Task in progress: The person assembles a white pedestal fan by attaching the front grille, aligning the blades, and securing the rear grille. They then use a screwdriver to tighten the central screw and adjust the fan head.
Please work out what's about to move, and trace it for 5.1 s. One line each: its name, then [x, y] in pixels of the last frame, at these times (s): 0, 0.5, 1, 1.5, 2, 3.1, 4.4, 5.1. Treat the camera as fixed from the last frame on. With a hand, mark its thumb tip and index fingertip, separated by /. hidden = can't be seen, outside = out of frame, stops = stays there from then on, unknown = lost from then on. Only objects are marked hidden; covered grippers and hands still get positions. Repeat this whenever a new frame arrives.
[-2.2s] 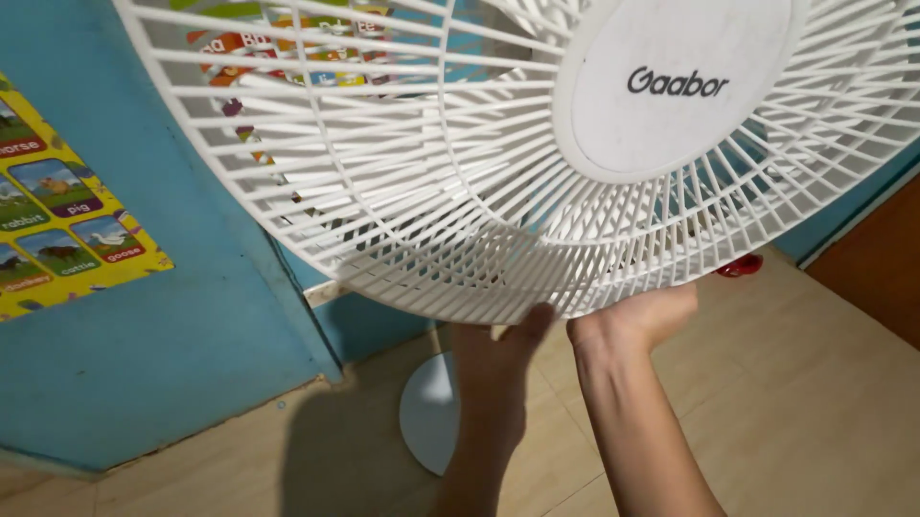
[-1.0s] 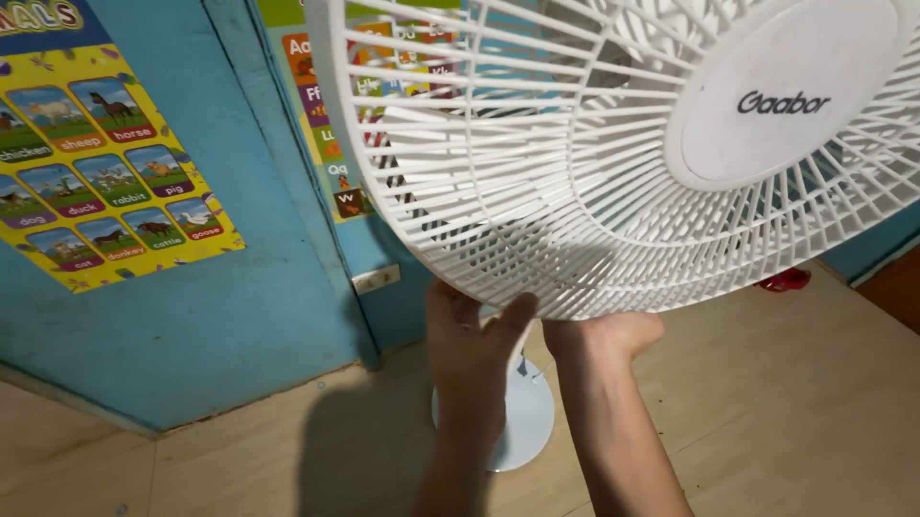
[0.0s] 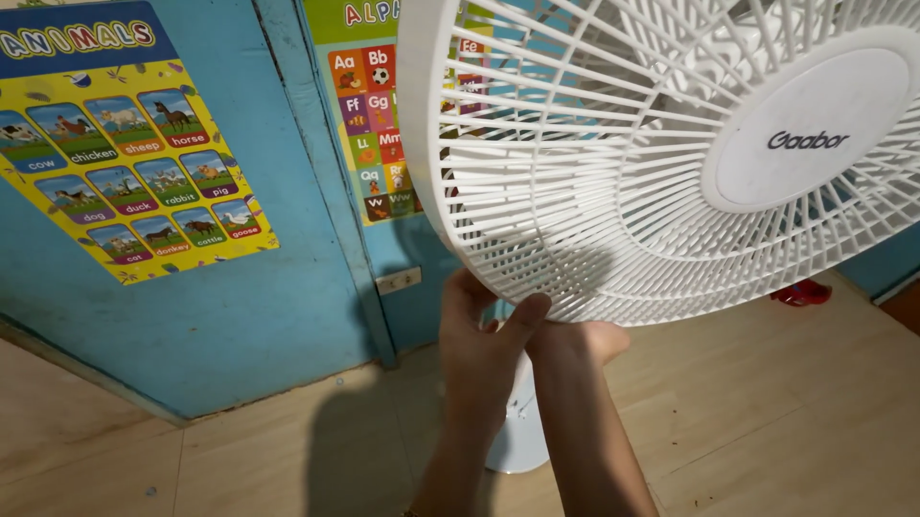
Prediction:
white pedestal fan: [654, 172] [668, 171] [694, 172] [737, 165] [769, 170] [808, 199] [607, 242] [607, 242]
white front fan grille: [776, 136] [795, 156] [827, 175] [835, 194] [832, 223] [866, 222] [635, 260] [635, 260]
left hand: [539, 297]/[494, 267] [536, 292]/[501, 266] [530, 278]/[483, 240] [542, 256]/[497, 224] [537, 218]/[495, 178] [532, 211]/[466, 122] unknown
right hand: [617, 307]/[591, 252] [601, 282]/[574, 237] [611, 308]/[586, 245] [597, 300]/[575, 251] [629, 309]/[599, 243] outside unknown

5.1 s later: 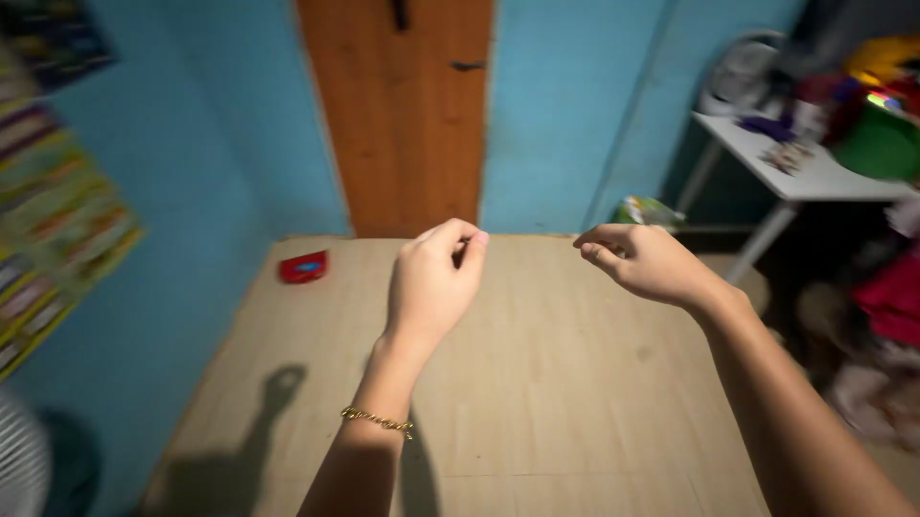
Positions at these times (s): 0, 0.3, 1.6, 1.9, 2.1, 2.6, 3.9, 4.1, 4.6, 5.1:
black screwdriver: hidden hidden hidden hidden hidden [828, 108] [814, 126] [821, 107] [846, 66] [799, 56]
white patterned cloth: [785, 157] [785, 157] [785, 157] [785, 157] [785, 157] [823, 153] [841, 132] stops
left hand: [481, 234]/[474, 238] [585, 186]/[578, 191] [772, 137]/[763, 143] [780, 137]/[772, 141] [790, 138]/[783, 143] [822, 155]/[821, 140] [797, 142]/[802, 140] [807, 127]/[808, 122] [834, 87]/[830, 87] [792, 84]/[792, 84]
right hand: [585, 250]/[581, 249] [658, 220]/[655, 224] [830, 193]/[829, 195] [819, 206]/[822, 204] [821, 204]/[823, 205] [835, 196]/[840, 199] [847, 160]/[847, 163] [847, 155]/[846, 159] [858, 113]/[849, 120] [800, 87]/[792, 96]

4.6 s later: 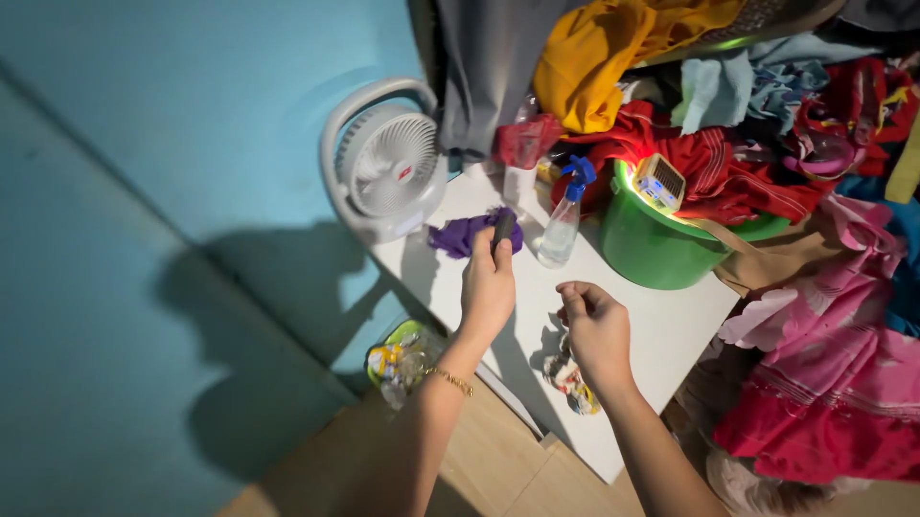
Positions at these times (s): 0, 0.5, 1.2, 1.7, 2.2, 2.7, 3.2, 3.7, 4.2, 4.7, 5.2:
black screwdriver: [503, 230] [369, 407] hidden hidden hidden hidden hidden hidden hidden hidden hidden
left hand: [505, 242]/[499, 231] [414, 390]/[417, 377] unknown
right hand: [567, 289]/[558, 295] [440, 364]/[437, 380] outside unknown

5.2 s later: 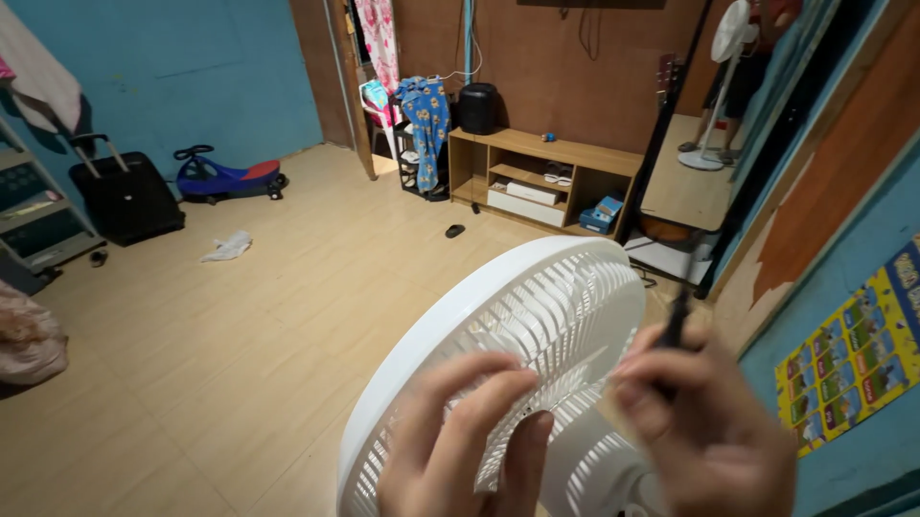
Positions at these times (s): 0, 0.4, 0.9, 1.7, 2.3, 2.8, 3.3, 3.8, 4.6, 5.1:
white pedestal fan: [553, 381] [562, 415] [563, 431] [443, 446] [478, 397] [479, 353] [463, 337] [456, 335] [446, 328] [429, 323]
white front fan grille: [438, 316] [490, 298] [503, 277] [413, 274] [448, 237] [450, 210] [442, 185] [429, 188] [424, 181] [406, 173]
black screwdriver: [676, 323] [712, 348] [711, 397] [653, 473] [585, 292] [540, 194] [481, 127] [462, 124] [446, 123] [419, 123]
small metal screw: hidden hidden hidden [582, 494] [535, 346] [501, 248] [447, 186] [433, 185] [421, 186] [409, 189]
left hand: [552, 413]/[521, 375] [514, 459]/[460, 312] [502, 433]/[460, 297] [398, 400]/[384, 268] [416, 343]/[392, 238] [415, 265]/[397, 214] [409, 173]/[409, 173] [398, 179]/[406, 178] [399, 182]/[400, 183] [392, 182]/[389, 185]
right hand: [628, 387]/[635, 376] [686, 379]/[681, 370] [693, 444]/[690, 437] [589, 501]/[600, 491] [545, 352]/[555, 341] [506, 256]/[512, 246] [452, 188]/[457, 174] [444, 190]/[440, 176] [423, 189]/[429, 178] [414, 196]/[419, 181]

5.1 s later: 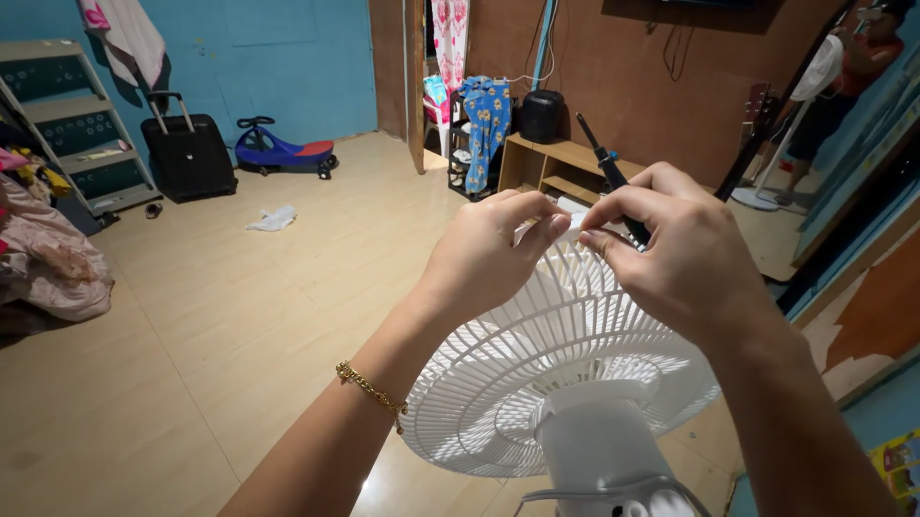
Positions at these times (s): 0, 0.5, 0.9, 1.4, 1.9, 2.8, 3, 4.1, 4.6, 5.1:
white pedestal fan: [578, 373] [572, 376] [574, 377] [573, 378] [571, 383] [578, 390] [573, 390] [595, 383] [591, 397] [598, 403]
white front fan grille: [572, 213] [567, 212] [564, 210] [563, 210] [565, 214] [603, 235] [594, 246] [622, 232] [630, 247] [641, 249]
black screwdriver: [609, 169] [601, 160] [596, 165] [586, 177] [585, 182] [703, 160] [720, 174] [743, 174] [696, 169] [712, 140]
left hand: [566, 223]/[554, 222] [561, 224]/[550, 227] [561, 226]/[555, 227] [561, 224]/[553, 227] [566, 230]/[558, 231] [579, 232]/[568, 231] [616, 229]/[592, 220] [622, 253]/[609, 226] [614, 251]/[597, 241] [629, 256]/[596, 247]
right hand: [586, 241]/[592, 226] [575, 238]/[597, 216] [578, 238]/[587, 221] [592, 236]/[587, 224] [580, 246]/[589, 231] [662, 211]/[665, 209] [687, 212]/[685, 216] [702, 217]/[699, 220] [686, 209]/[679, 220] [693, 184]/[687, 198]

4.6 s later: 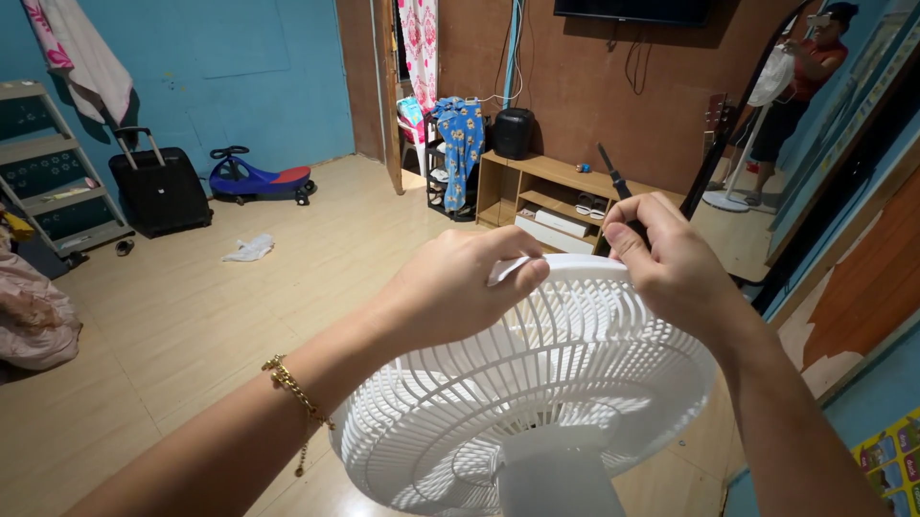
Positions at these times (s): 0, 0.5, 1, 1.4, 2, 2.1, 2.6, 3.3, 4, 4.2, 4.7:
white pedestal fan: [535, 416] [539, 423] [532, 415] [529, 402] [534, 402] [536, 397] [536, 402] [535, 393] [531, 381] [532, 381] [525, 382]
white front fan grille: [563, 266] [570, 267] [572, 261] [523, 276] [528, 277] [530, 273] [531, 254] [529, 275] [525, 258] [524, 258] [516, 259]
black screwdriver: [620, 187] [628, 159] [635, 166] [657, 193] [652, 251] [651, 254] [676, 258] [685, 246] [695, 224] [696, 219] [687, 220]
left hand: [542, 273]/[531, 262] [553, 277]/[527, 269] [559, 250]/[533, 270] [562, 241]/[509, 265] [564, 244]/[524, 264] [560, 242]/[521, 263] [557, 209]/[524, 228] [544, 236]/[535, 240] [543, 185]/[525, 215] [549, 184]/[530, 219] [552, 180]/[533, 215]
right hand: [613, 225]/[610, 235] [615, 202]/[613, 215] [615, 209]/[613, 219] [622, 238]/[621, 231] [601, 283]/[610, 276] [599, 287]/[609, 278] [616, 290]/[625, 282] [618, 281]/[628, 273] [630, 255]/[637, 252] [628, 257]/[636, 252] [619, 261]/[631, 252]

